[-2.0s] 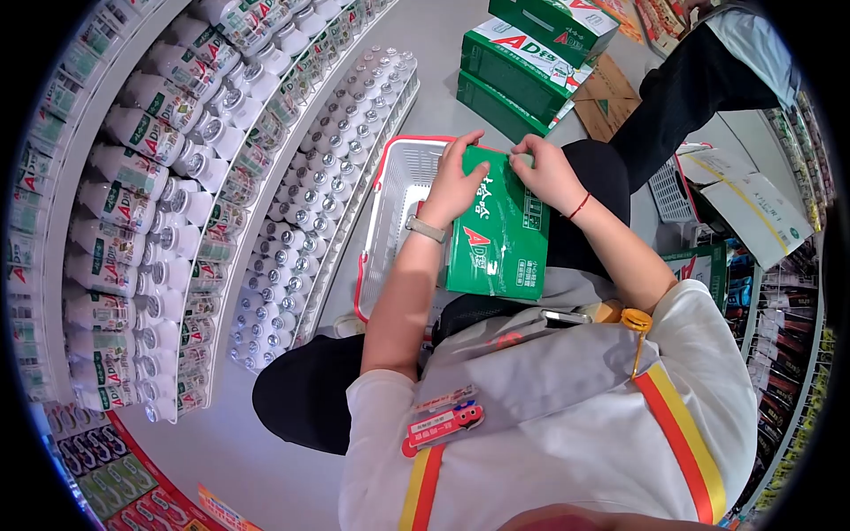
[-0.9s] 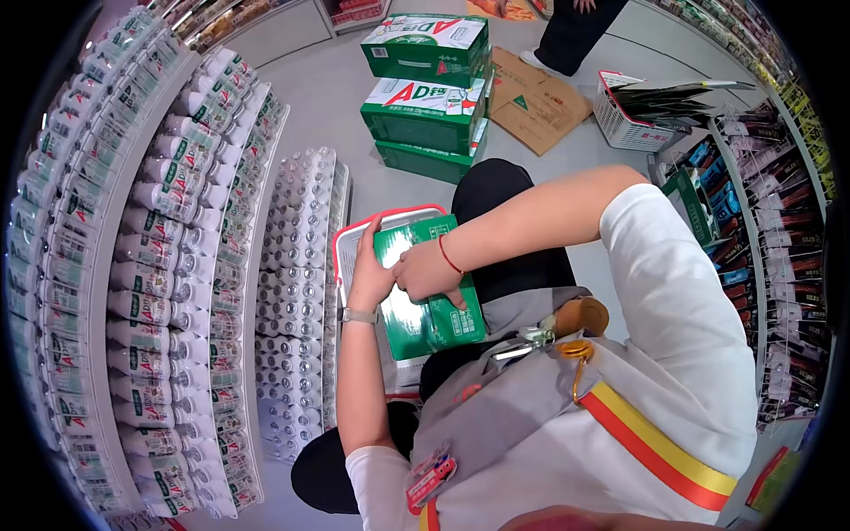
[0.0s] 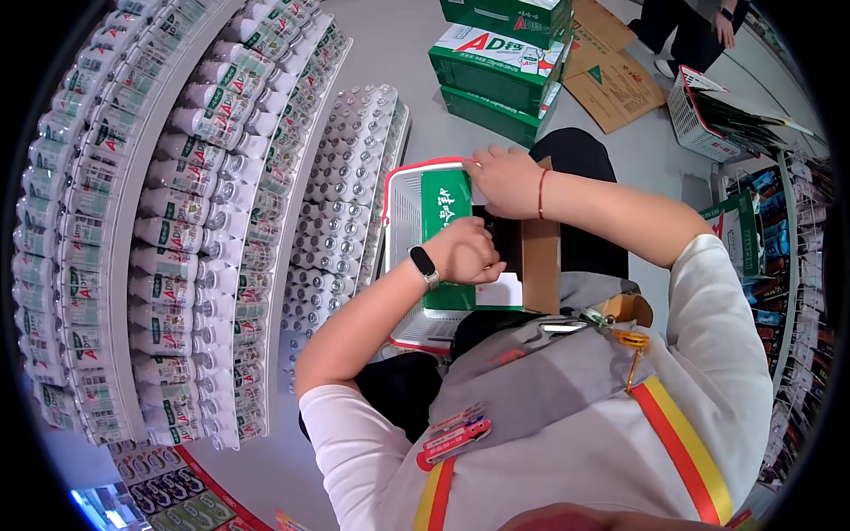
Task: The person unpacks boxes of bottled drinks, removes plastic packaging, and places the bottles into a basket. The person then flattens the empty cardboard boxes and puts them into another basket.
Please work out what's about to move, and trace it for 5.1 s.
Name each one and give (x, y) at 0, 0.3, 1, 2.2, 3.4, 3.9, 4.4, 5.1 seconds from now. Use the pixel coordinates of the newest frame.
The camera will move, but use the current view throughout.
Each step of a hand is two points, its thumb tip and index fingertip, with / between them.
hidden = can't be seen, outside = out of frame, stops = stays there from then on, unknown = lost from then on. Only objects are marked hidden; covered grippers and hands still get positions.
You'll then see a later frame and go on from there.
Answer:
green AD drink carton: (489, 242) (489, 226) (464, 231) (488, 231) (556, 121) (689, 15) (740, 100) (739, 91)
left hand: (499, 266)/(479, 266) (476, 251)/(454, 249) (373, 231)/(391, 237) (434, 208)/(438, 177) (618, 191)/(605, 137) (522, 229)/(530, 207) (487, 234)/(487, 229) (484, 231)/(486, 223)
right hand: (490, 198)/(473, 166) (487, 192)/(476, 158) (473, 186)/(451, 160) (492, 194)/(499, 159) (630, 271)/(617, 243) (724, 66)/(722, 59) (747, 91)/(745, 94) (756, 88)/(780, 108)

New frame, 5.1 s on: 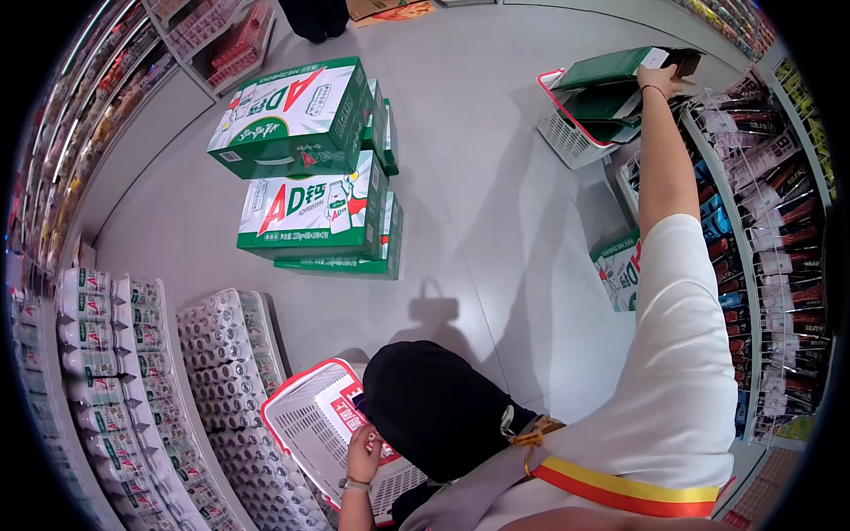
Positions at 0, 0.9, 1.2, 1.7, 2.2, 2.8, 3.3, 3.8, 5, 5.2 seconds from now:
green AD drink carton: (614, 69) (608, 96) (608, 96) (608, 96) (608, 96) (552, 296) (467, 240) (415, 237) (504, 149) (591, 161)
white shopping basket with red rim: (582, 125) (582, 125) (582, 125) (575, 124) (534, 197) (480, 339) (531, 371) (531, 371) (569, 216) (589, 204)
bundle of flattened green cartons: (608, 106) (608, 106) (608, 106) (608, 106) (619, 134) (646, 237) (528, 278) (510, 289) (557, 163) (634, 144)
left hand: (379, 440)/(377, 429) (417, 442)/(402, 423) (416, 451)/(408, 435) (414, 453)/(407, 439) (354, 416)/(345, 396) (551, 355)/(521, 310) (479, 262)/(495, 264) (474, 293)/(406, 243) (304, 421)/(302, 408) (313, 436)/(309, 427)
right hand: (639, 60)/(678, 68) (406, 185)/(385, 160) (533, 145)/(532, 142) (578, 143)/(586, 128) (573, 276)/(577, 261) (587, 367)/(571, 346) (568, 264)/(546, 248) (563, 236)/(554, 196) (600, 248)/(607, 243) (650, 243)/(655, 233)

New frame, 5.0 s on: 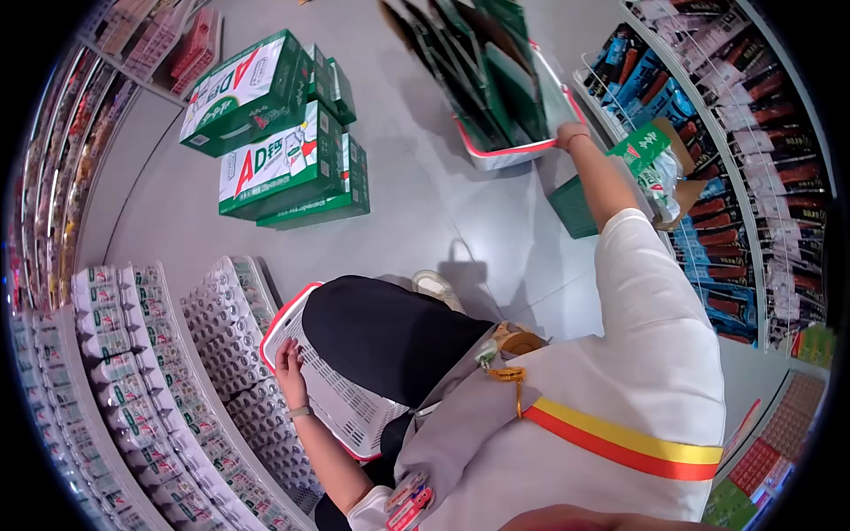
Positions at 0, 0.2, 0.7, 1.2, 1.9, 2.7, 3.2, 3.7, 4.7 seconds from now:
green AD drink carton: (445, 73) (534, 68) (514, 76) stops
green AD drink carton: (247, 96) (247, 96) (247, 96) (242, 98) (254, 93) (262, 300) (335, 379) (321, 371) (324, 382)
white shopping basket with red rim: (518, 119) (538, 106) (514, 108) stops
bundle of flattened green cartons: (485, 69) (561, 38) (596, 16) stops
white shopping basket with red rim: (332, 378) (332, 378) (334, 374) (338, 355) (332, 356) (333, 371) stops
small pale green box cutter: hidden hidden hidden hidden hidden hidden hidden (437, 442) (310, 435)
left hand: (290, 349)/(289, 339) (308, 370)/(305, 363) (414, 370)/(385, 346) (420, 382)/(387, 345) (401, 393)/(377, 359) (312, 400)/(317, 373) (297, 474)/(288, 451) (298, 427)/(281, 429) (326, 441)/(286, 437)
right hand: (555, 144)/(564, 139) (609, 133)/(613, 123) (430, 206)/(421, 192) (251, 118)/(242, 103) (226, 160)/(221, 139) (211, 391)/(213, 369) (312, 366)/(318, 357) (444, 449)/(442, 427) (313, 443)/(308, 442)

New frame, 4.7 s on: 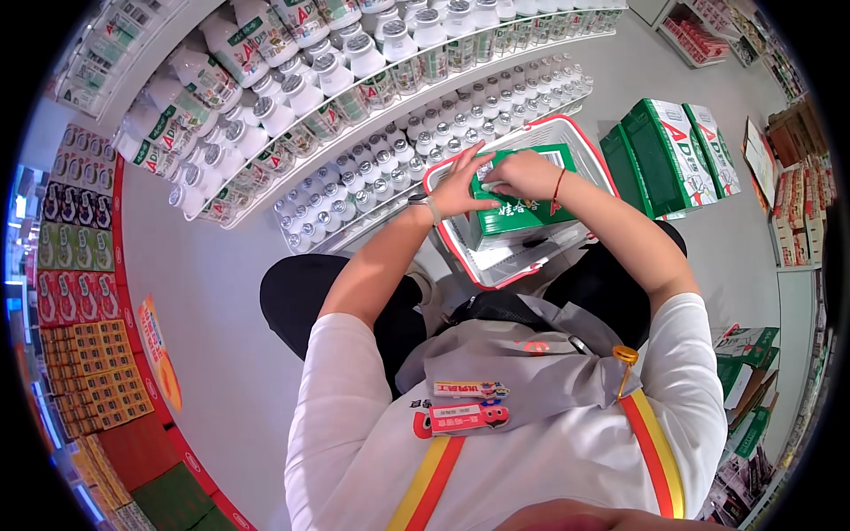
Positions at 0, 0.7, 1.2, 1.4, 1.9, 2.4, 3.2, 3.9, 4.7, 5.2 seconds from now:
green AD drink carton: (521, 196) (522, 193) (525, 195) (529, 194) (535, 192) (533, 194) (531, 196) (531, 194) (540, 222) (538, 204)
small pale green box cutter: (493, 185) (479, 184) (485, 172) (519, 168) (594, 164) (583, 160) (589, 184) (595, 267) (589, 364) (589, 364)
right hand: (500, 193)/(493, 184) (490, 188)/(486, 186) (504, 187)/(503, 186) (569, 173)/(569, 172) (601, 175)/(593, 167) (589, 166)/(583, 161) (596, 190)/(591, 183) (531, 191)/(535, 182) (529, 261)/(535, 232) (531, 249)/(530, 246)

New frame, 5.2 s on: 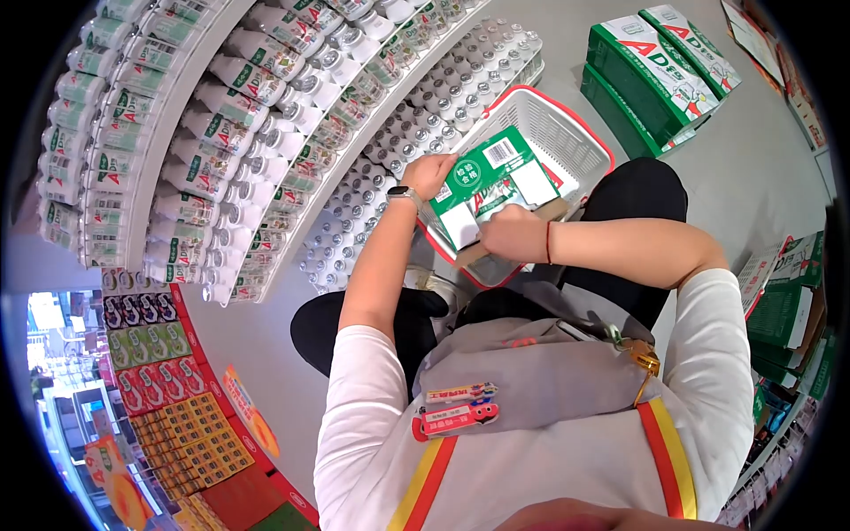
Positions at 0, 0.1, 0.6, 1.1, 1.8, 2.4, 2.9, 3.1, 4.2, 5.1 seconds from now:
green AD drink carton: (494, 196) (496, 188) (506, 194) (500, 201) (499, 183) (486, 180) (479, 189) (475, 184) (607, 220) (748, 161)
shrink-wrapped pack of white bottles: (498, 199) (496, 189) (497, 189) (493, 204) (474, 192) (475, 168) (438, 200) (444, 205) (469, 229) (469, 229)
left hand: (455, 158)/(455, 160) (469, 160)/(469, 138) (485, 162)/(491, 127) (473, 137)/(487, 137) (469, 223)/(462, 219) (542, 158)/(545, 178) (472, 170)/(484, 185) (423, 198)/(448, 200) (483, 160)/(484, 174) outside
right hand: (498, 246)/(497, 242) (497, 229)/(498, 227) (503, 246)/(497, 232) (510, 268)/(501, 246) (523, 99)/(523, 98) (537, 152)/(542, 159) (497, 146)/(506, 159) (492, 119)/(528, 134) (549, 161)/(571, 151) unknown

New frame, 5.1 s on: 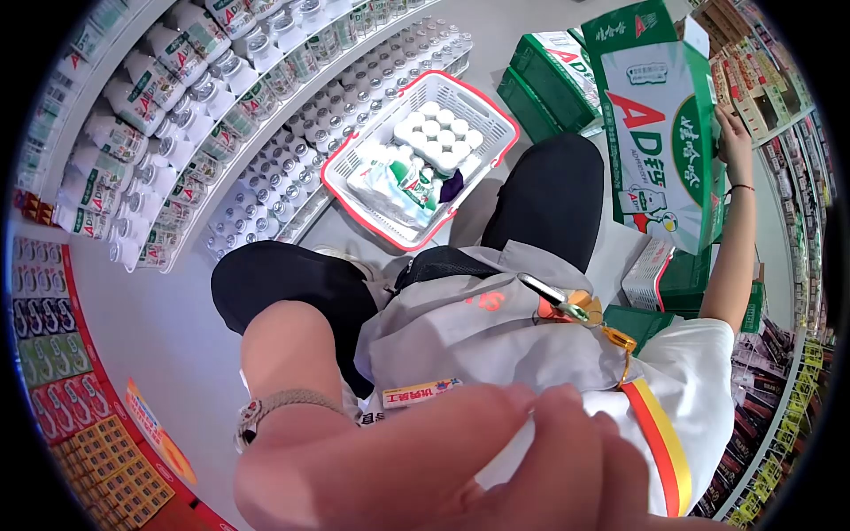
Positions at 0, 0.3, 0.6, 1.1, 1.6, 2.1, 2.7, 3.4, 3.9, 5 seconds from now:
green AD drink carton: (657, 133) (654, 154) (641, 109) (452, 63) (453, 92) (458, 90) (446, 104) (440, 92) (452, 74) (441, 90)
small pale green box cutter: (574, 312) (574, 312) (574, 312) (574, 312) (574, 312) (561, 298) (433, 89) (547, 129) hidden hidden
left hand: (567, 458)/(595, 450) (603, 461)/(624, 458) (624, 468)/(639, 468) (385, 149)/(369, 77) (434, 39)/(431, 25) (417, 92)/(434, 50) (404, 114)/(423, 48) (393, 103)/(413, 40) (386, 62)/(404, 28) (372, 56)/(349, 67)
right hand: (717, 109)/(713, 106) (704, 118)/(700, 113) (705, 80)/(706, 69) (557, 40)/(538, 40) (535, 150)/(522, 154) (585, 274)/(562, 248) (406, 78)/(400, 62) (521, 113)/(516, 103) (523, 82)/(527, 76) (440, 83)/(455, 22)

